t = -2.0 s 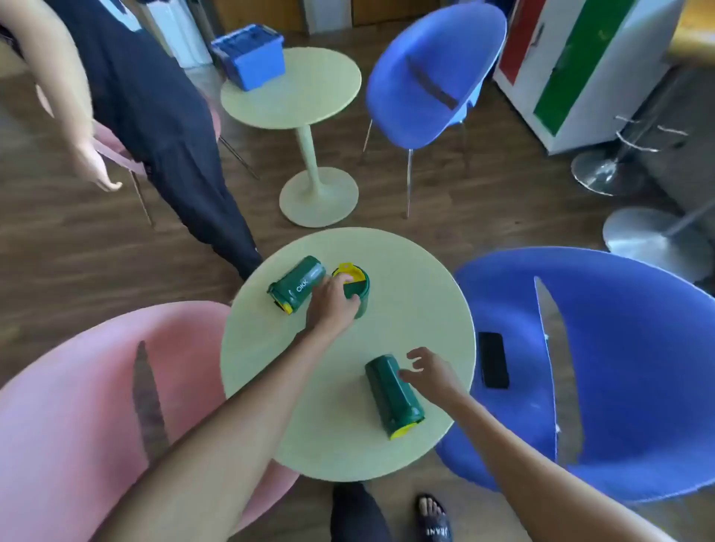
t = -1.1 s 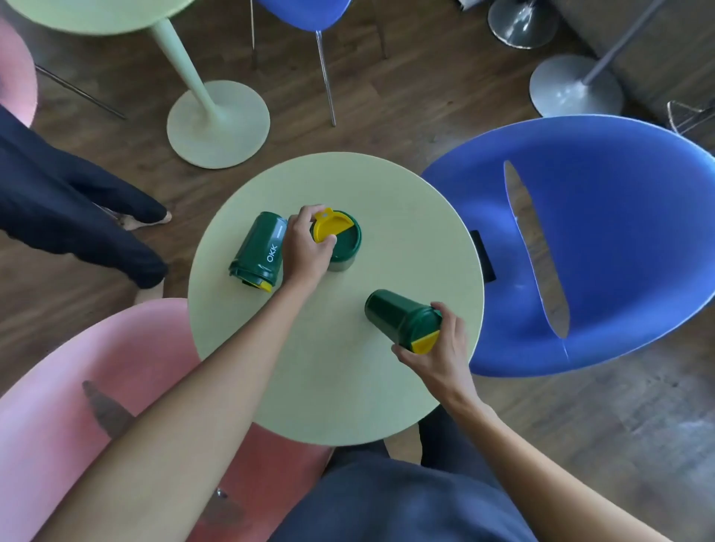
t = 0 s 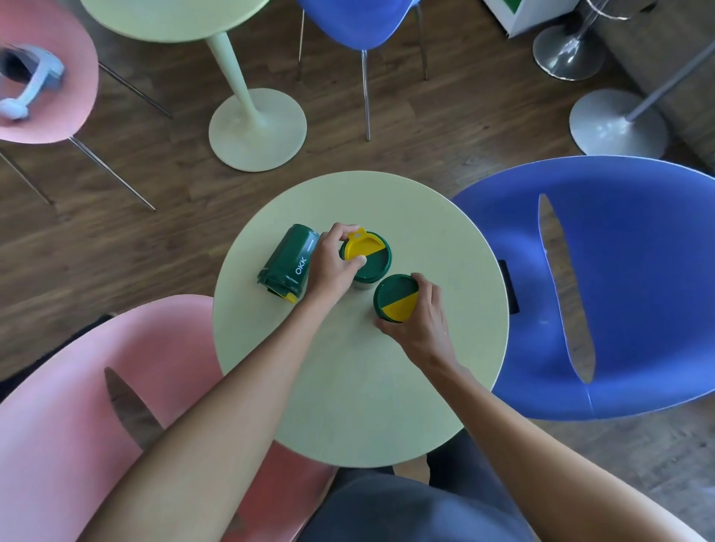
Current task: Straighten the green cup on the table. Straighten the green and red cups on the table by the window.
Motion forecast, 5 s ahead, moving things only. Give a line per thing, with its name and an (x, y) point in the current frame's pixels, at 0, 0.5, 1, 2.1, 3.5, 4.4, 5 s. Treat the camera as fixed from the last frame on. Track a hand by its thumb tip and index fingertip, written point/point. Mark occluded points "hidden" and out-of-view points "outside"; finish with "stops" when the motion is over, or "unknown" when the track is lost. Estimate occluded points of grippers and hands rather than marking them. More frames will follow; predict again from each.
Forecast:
green cup with yellow lid flap: (288, 263) (296, 250) (290, 266) (352, 318) (359, 317) hidden hidden
left hand: (362, 258)/(357, 230) (314, 247)/(298, 238) (308, 296)/(268, 271) (364, 345)/(336, 290) (355, 309)/(331, 282) outside outside
right hand: (376, 321)/(412, 275) (400, 296)/(422, 276) (403, 296)/(416, 285) (401, 296)/(414, 286) (440, 277)/(450, 266) outside outside

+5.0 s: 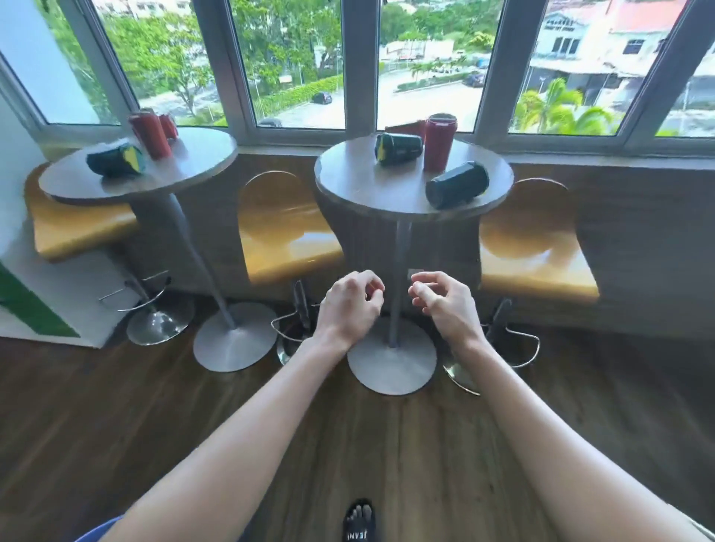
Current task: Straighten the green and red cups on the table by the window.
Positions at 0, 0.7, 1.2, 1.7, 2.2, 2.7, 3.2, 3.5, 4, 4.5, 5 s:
dark green cup with yellow lid flap: (457, 186) (457, 186) (462, 183) (422, 150) (409, 150) (409, 154) (411, 152) (431, 151) (441, 152) stops
left hand: (378, 292)/(382, 294) (443, 168)/(439, 165) (472, 180)/(460, 175) (431, 155)/(415, 138) (416, 170)/(404, 144) (419, 174)/(400, 153) (422, 169)/(401, 152) (436, 168)/(422, 148) (443, 168)/(431, 146) (394, 136)/(374, 127) (405, 139)/(389, 120)
right hand: (416, 287)/(410, 282) (465, 139)/(464, 138) (457, 131)/(446, 126) (458, 134)/(447, 124) (453, 138)/(445, 124) (448, 128)/(444, 124) (443, 123)/(446, 120) (446, 120)/(447, 118) (446, 121)/(447, 119) (445, 124)/(447, 123) (446, 126)/(449, 125)

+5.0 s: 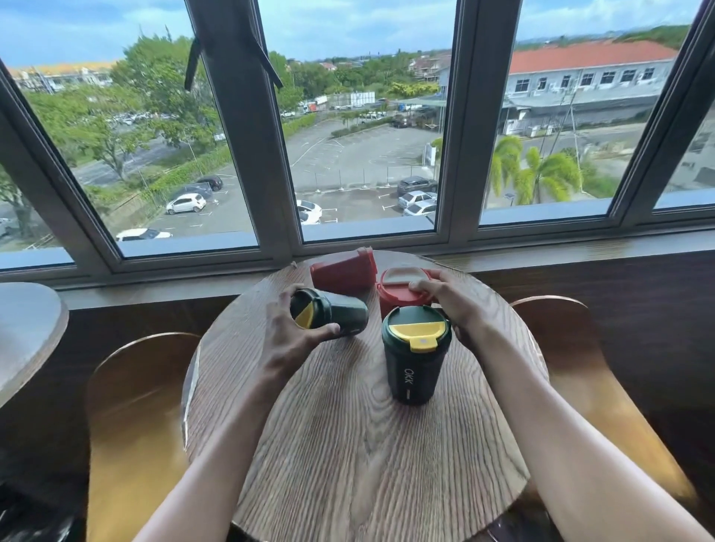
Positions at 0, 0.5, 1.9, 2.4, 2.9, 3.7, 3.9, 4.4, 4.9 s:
dark green cup with yellow lid flap: (330, 313) (352, 354) (354, 360) stops
red cup with grey lid flap: (343, 273) (343, 273) (344, 269) (342, 270) (346, 283) (344, 286) stops
left hand: (342, 330)/(309, 289) (368, 364)/(349, 299) (358, 278)/(348, 259) (355, 286)/(354, 264) (346, 315)/(351, 279) (354, 282)/(358, 280) (356, 288)/(360, 283) (328, 248)/(336, 251) (136, 313)/(144, 307)
right hand: (412, 287)/(415, 277) (408, 286)/(413, 278) (402, 292)/(399, 279) (402, 290)/(399, 278) (398, 287)/(398, 276) (396, 287)/(396, 274) (403, 289)/(396, 274) (410, 242)/(412, 238) (203, 277)/(197, 269)

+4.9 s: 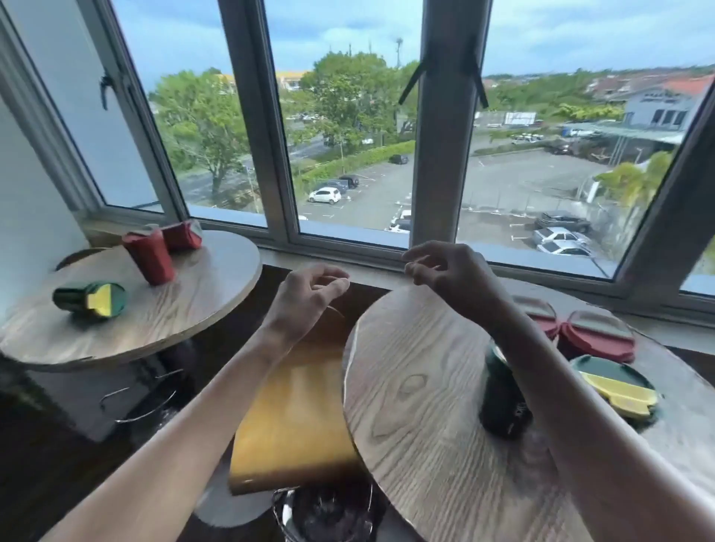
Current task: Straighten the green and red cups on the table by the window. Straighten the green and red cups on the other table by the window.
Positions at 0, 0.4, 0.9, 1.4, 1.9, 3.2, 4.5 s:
dark green cup with yellow lid flap: (91, 300) (91, 300) (91, 300) (91, 300) (87, 302) (110, 273) (110, 275)
left hand: (347, 283)/(351, 280) (89, 315)/(96, 311) (47, 275)/(56, 272) (81, 273)/(100, 265) (61, 303)/(108, 286) (81, 279)/(111, 258) (164, 244)/(176, 231)
right hand: (408, 269)/(401, 261) (143, 303)/(141, 297) (98, 274)/(96, 269) (130, 229)/(149, 222) (132, 238)/(155, 236) (133, 239)/(152, 236) (133, 239)/(158, 236)

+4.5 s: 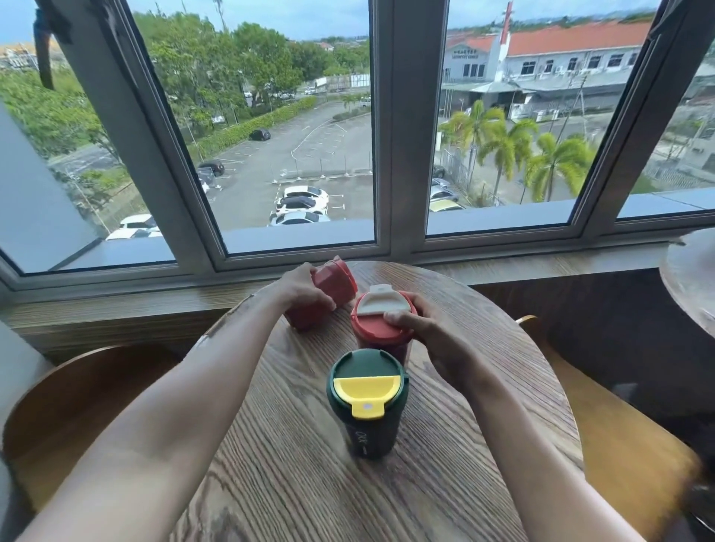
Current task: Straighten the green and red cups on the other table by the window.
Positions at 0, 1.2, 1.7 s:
red cup with grey lid flap: (322, 295) (321, 340) (324, 340)
left hand: (336, 307)/(319, 280) (307, 378)/(321, 314) (310, 377)/(323, 317)

